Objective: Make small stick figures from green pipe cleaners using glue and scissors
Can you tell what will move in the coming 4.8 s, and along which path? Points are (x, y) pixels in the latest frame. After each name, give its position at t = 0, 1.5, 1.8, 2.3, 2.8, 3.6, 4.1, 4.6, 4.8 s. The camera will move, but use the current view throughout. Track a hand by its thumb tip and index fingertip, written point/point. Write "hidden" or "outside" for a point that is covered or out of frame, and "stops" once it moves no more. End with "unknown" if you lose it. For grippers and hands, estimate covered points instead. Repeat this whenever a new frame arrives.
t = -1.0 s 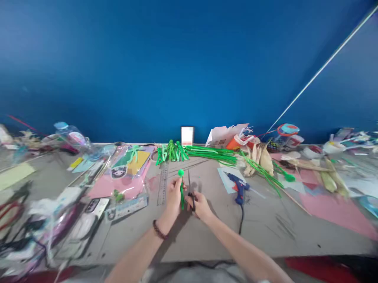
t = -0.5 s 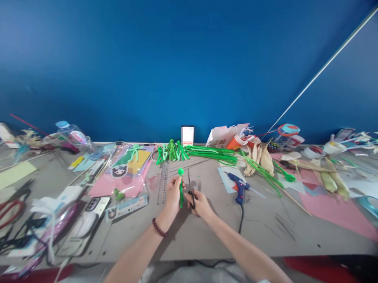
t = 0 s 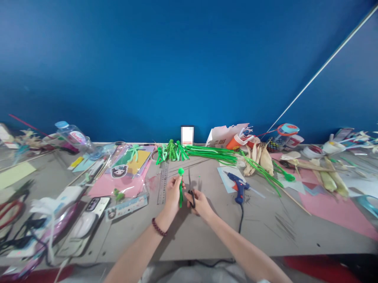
right hand: (184, 194)/(190, 197) (186, 194)/(190, 200) (184, 194)/(190, 198) (188, 188)/(190, 195) stops

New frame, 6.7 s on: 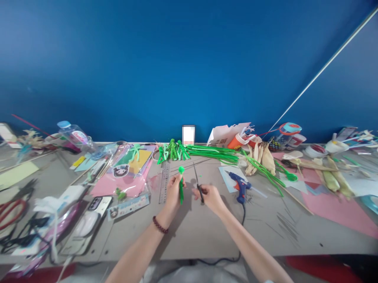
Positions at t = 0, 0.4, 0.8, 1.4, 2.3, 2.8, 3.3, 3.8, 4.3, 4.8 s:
black-handled scissors: (198, 186) (211, 162) (197, 165) (193, 171) (191, 175) stops
right hand: (192, 190)/(197, 197) (209, 165)/(212, 165) (199, 170)/(202, 166) (197, 174)/(198, 175) (190, 177)/(189, 177) (192, 177)/(192, 179) (201, 168)/(199, 170) (192, 177)/(192, 178) (198, 172)/(196, 172) (193, 176)/(193, 176)

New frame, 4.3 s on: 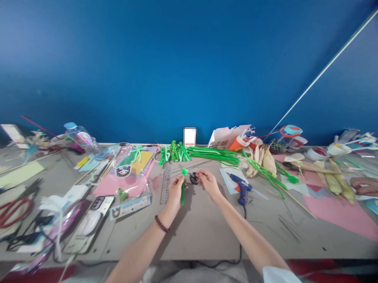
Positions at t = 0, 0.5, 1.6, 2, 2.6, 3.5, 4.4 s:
blue hot glue gun: (242, 186) (242, 186) (242, 186) (242, 186) (242, 186) (243, 184) (225, 181)
left hand: (186, 176)/(185, 180) (186, 177)/(185, 181) (187, 178)/(186, 176) (188, 178)/(186, 176) (186, 177)/(186, 177) (189, 178)/(188, 177) (193, 181)/(191, 179)
right hand: (199, 173)/(197, 174) (195, 177)/(194, 177) (195, 179)/(194, 180) (196, 178)/(194, 180) (204, 176)/(203, 176) (241, 190)/(245, 200) (220, 191)/(220, 190)

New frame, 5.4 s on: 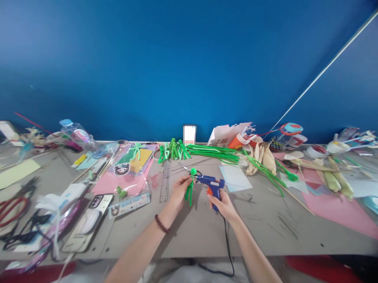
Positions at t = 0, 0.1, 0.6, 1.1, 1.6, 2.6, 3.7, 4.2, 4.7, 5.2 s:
blue hot glue gun: (214, 186) (213, 186) (215, 186) (216, 187) (216, 186) (217, 187) (217, 186) (216, 186) (221, 182) (237, 180)
right hand: (208, 194)/(208, 195) (208, 194)/(208, 195) (209, 192)/(208, 194) (210, 192)/(207, 193) (210, 191)/(210, 197) (210, 192)/(212, 205) (211, 191)/(212, 202) (210, 192)/(209, 197) (218, 186)/(214, 192) (234, 194)/(229, 189)

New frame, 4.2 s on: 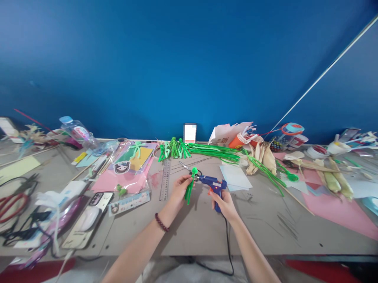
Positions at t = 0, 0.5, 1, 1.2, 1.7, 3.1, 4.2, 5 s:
blue hot glue gun: (216, 186) (222, 182) (237, 179) (242, 181) (247, 179) (243, 182) stops
right hand: (210, 191)/(209, 196) (218, 185)/(214, 191) (234, 193)/(229, 188) (237, 191)/(235, 193) (240, 190)/(237, 186) (243, 191)/(252, 186) (203, 178)/(203, 181) (206, 181)/(202, 183)

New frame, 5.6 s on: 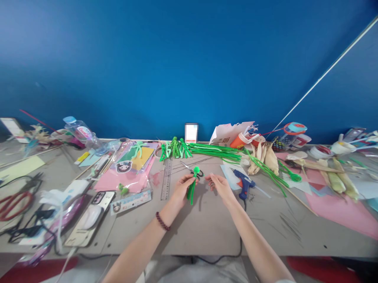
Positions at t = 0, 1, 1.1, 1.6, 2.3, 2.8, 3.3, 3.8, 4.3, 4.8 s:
left hand: (196, 178)/(193, 176) (198, 180)/(195, 178) (198, 180)/(196, 178) (198, 180)/(195, 178) (198, 180)/(195, 178) (199, 180)/(196, 179) (199, 182)/(201, 181) (200, 186)/(201, 181) (198, 185)/(200, 184) (197, 184)/(200, 182)
right hand: (210, 174)/(206, 178) (206, 180)/(207, 184) (206, 179)/(207, 184) (206, 179)/(206, 183) (204, 180)/(204, 184) (206, 181)/(206, 187) (205, 179)/(205, 175) stops

